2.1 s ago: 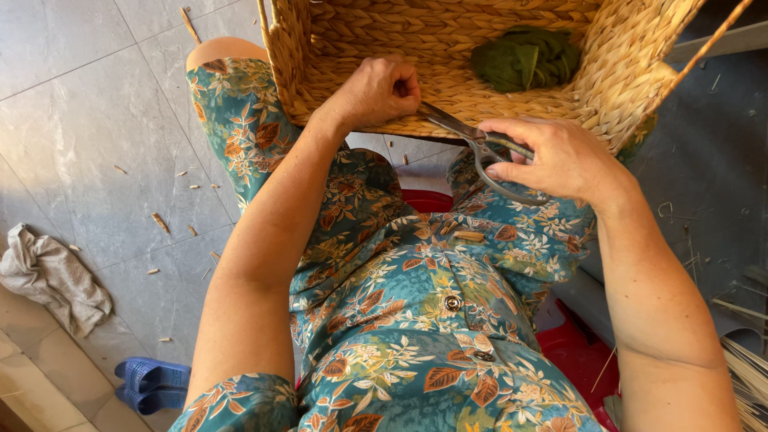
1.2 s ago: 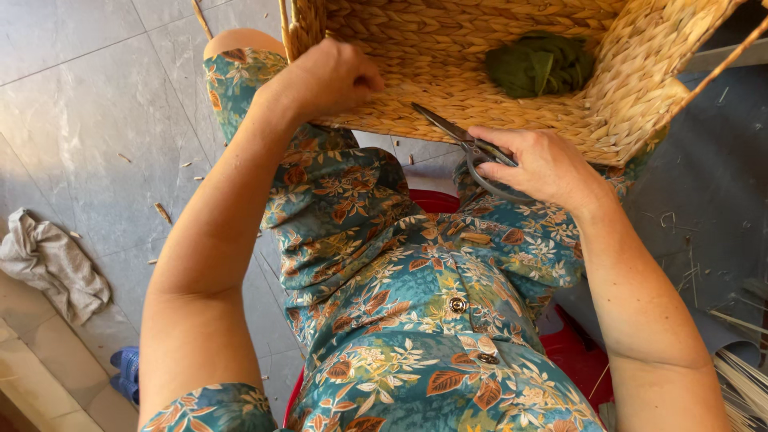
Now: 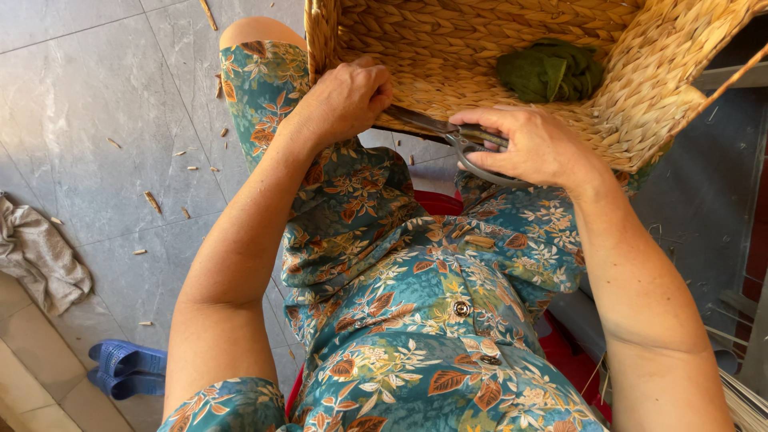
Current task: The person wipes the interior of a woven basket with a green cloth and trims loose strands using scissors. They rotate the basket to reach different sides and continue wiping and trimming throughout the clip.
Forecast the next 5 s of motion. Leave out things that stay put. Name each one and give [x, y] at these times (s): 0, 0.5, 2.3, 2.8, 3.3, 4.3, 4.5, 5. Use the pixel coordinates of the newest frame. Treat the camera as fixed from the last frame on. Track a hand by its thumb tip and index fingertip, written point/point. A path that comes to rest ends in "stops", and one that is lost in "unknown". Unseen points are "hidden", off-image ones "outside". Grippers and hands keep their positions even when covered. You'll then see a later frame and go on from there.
woven rectangular basket: [494, 54] [495, 49] outside [463, 2] [482, 1] [469, 30] [467, 24] [476, 24]
dark green cloth: [550, 71] [550, 71] [550, 71] [551, 72] [480, 74] [366, 54] [397, 54] [454, 88]
dark metal scissors: [460, 137] [442, 139] hidden outside stops
left hand: [386, 92]/[377, 94] [386, 81]/[378, 78] [463, 153]/[477, 115] [511, 82]/[525, 41] [446, 64]/[467, 61] [394, 74]/[393, 64] [407, 75]/[406, 65] [431, 109]/[441, 95]
right hand: [470, 163]/[456, 121] [456, 156]/[444, 118] outside [640, 78]/[683, 44] [628, 118]/[662, 90] [628, 112]/[665, 83] [627, 106]/[665, 77] [635, 112]/[671, 83]

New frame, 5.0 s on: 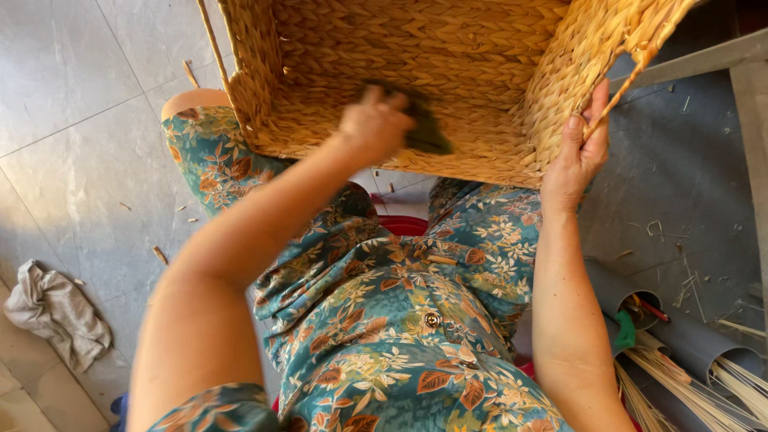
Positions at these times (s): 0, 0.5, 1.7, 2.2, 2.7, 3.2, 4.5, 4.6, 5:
woven rectangular basket: [414, 60] [412, 41] [421, 28] [431, 29] [433, 15] [424, 10] [441, 9] [440, 14] [434, 2]
dark green cloth: [410, 118] [478, 106] outside [353, 6] [353, 6] outside outside [344, 3] [501, 37]
left hand: [393, 138]/[404, 125] [504, 128]/[502, 114] [509, 41]/outside outside outside [254, 10]/outside [256, 14]/outside [254, 20]/outside [266, 16]/outside
right hand: [575, 116]/[604, 84] [568, 112]/[598, 82] [564, 120]/[596, 89] [571, 113]/[603, 82] [420, 66]/[416, 32] [478, 15]/outside [330, 46]/outside [320, 58]/[295, 11] [512, 74]/[502, 35]

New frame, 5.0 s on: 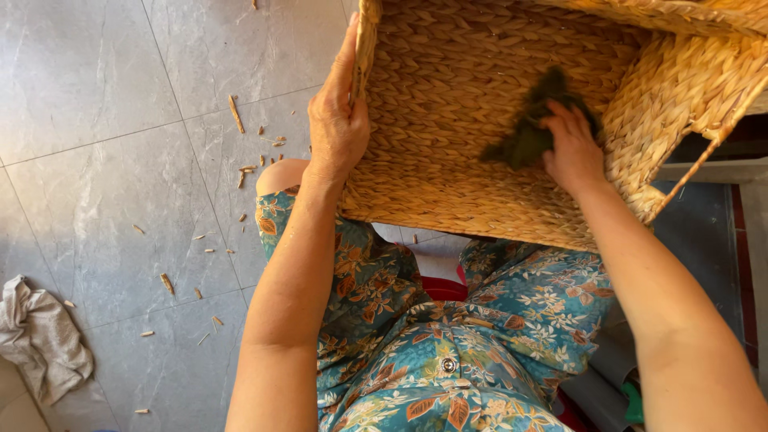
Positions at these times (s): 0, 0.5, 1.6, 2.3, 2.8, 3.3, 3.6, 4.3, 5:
woven rectangular basket: [516, 108] [507, 116] [505, 107] [500, 108] [504, 117] [495, 115] [503, 111] [494, 110] [490, 116]
dark green cloth: [540, 124] [415, 131] [433, 66] [423, 51] [560, 86] [411, 58] [533, 105] [405, 134] [441, 67]
left hand: [353, 90]/[352, 21] [343, 96]/[342, 25] [336, 95]/[339, 26] [338, 88]/[335, 16] [336, 97]/[341, 17] [331, 97]/[331, 20] [334, 94]/[335, 21] [331, 90]/[325, 27] [329, 91]/[325, 26]
right hand: [546, 155]/[541, 122] [383, 166]/[361, 154] [442, 104]/[438, 79] [391, 91]/[384, 43] [576, 93]/[590, 55] [375, 109]/[364, 59] [528, 140]/[524, 107] [402, 175]/[387, 158] [442, 97]/[450, 64]

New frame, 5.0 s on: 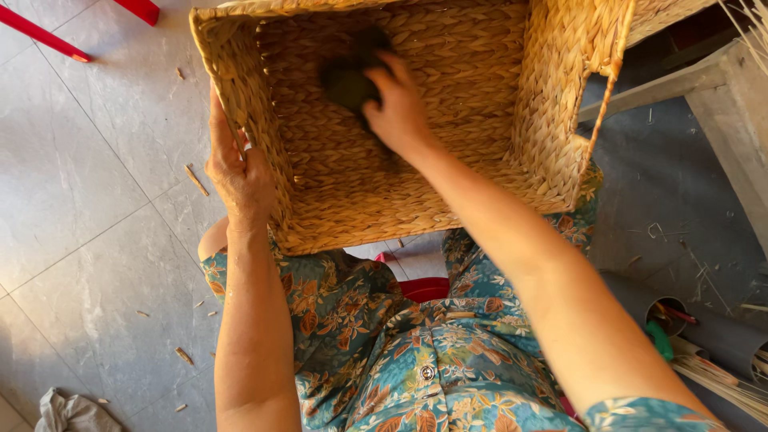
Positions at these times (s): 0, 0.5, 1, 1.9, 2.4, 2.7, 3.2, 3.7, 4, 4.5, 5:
woven rectangular basket: [408, 114] [413, 111] [424, 100] [419, 96] [414, 98] [415, 95] [476, 109] [433, 110] [440, 85] [432, 81] [411, 80]
dark green cloth: [358, 79] [465, 58] [338, 60] [359, 102] [453, 138] [475, 138] [483, 138] [463, 189] [428, 182] [426, 182] [421, 186]
left hand: [249, 141]/[216, 87] [258, 144]/[224, 84] [257, 142]/[223, 79] [262, 137]/[226, 76] [260, 126]/[219, 71] [272, 145]/[226, 96] [281, 158]/[261, 83] outside outside [342, 192]/[274, 167] [318, 169]/[260, 139]
right hand: [370, 106]/[366, 74] [498, 67]/[481, 31] [302, 96]/[283, 30] [351, 172]/[331, 118] [464, 168]/[454, 142] [485, 163]/[483, 134] [494, 159]/[496, 131] [486, 208]/[484, 178] [429, 203]/[433, 174] [417, 192]/[425, 169] [423, 178]/[427, 154]

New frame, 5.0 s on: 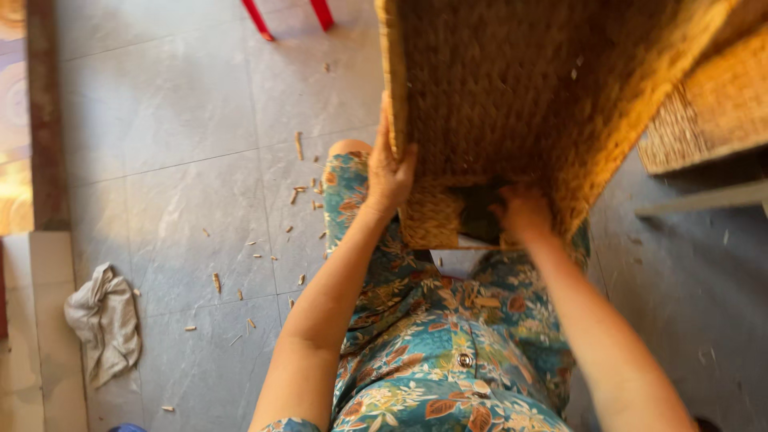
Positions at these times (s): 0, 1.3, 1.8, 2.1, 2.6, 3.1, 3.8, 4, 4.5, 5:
woven rectangular basket: [516, 96] [507, 157] [504, 165] [505, 169] [491, 169] [502, 172] stops
dark green cloth: [482, 210] [450, 189] [450, 204] [491, 211] [439, 217] [489, 191] [514, 192] [499, 193] [515, 215] [443, 227]
left hand: [413, 145]/[385, 101] [412, 153]/[388, 113] [415, 147]/[388, 113] [416, 149]/[389, 113] [411, 151]/[383, 118] [415, 154]/[386, 119] [417, 152]/[389, 118] [417, 151]/[390, 118] [418, 151]/[393, 116] [414, 153]/[387, 118]
right hand: [487, 203]/[498, 185] [445, 207]/[455, 187] [415, 222]/[425, 204] [483, 240]/[495, 219] [416, 245]/[423, 223] [453, 195]/[468, 180] [507, 206]/[517, 185] [471, 216]/[481, 199] [513, 236]/[521, 225] [437, 266]/[436, 241]

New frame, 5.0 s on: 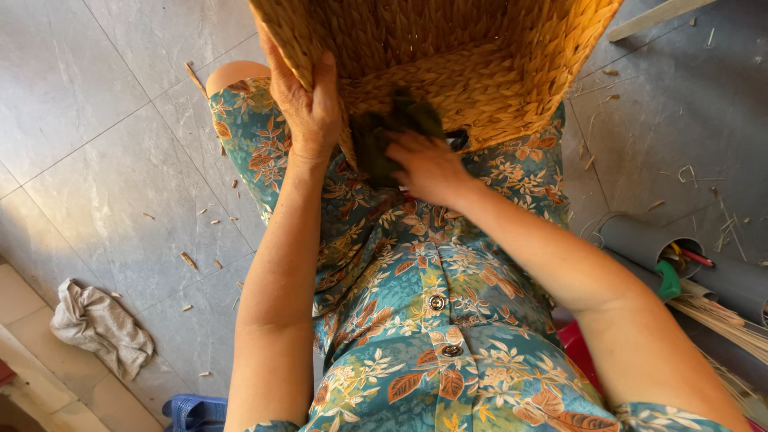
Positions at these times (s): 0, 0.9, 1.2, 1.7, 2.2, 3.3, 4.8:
woven rectangular basket: [434, 50] [442, 44] [452, 49] [455, 50] [443, 58] [438, 24] [423, 50]
dark green cloth: [394, 132] [446, 72] [456, 68] [475, 53] [414, 126] [470, 50] [409, 116]
left hand: [321, 55]/[263, 16] [331, 60]/[276, 20] [337, 57]/[280, 15] [340, 58]/[289, 19] [322, 54]/[268, 17] [328, 59]/[280, 15] [299, 7]/outside
right hand: [399, 178]/[391, 152] [449, 72]/[456, 53] [416, 92]/[420, 62] [496, 75]/[489, 42] [379, 166]/[366, 147] [487, 58]/[475, 39] [401, 169]/[396, 133]

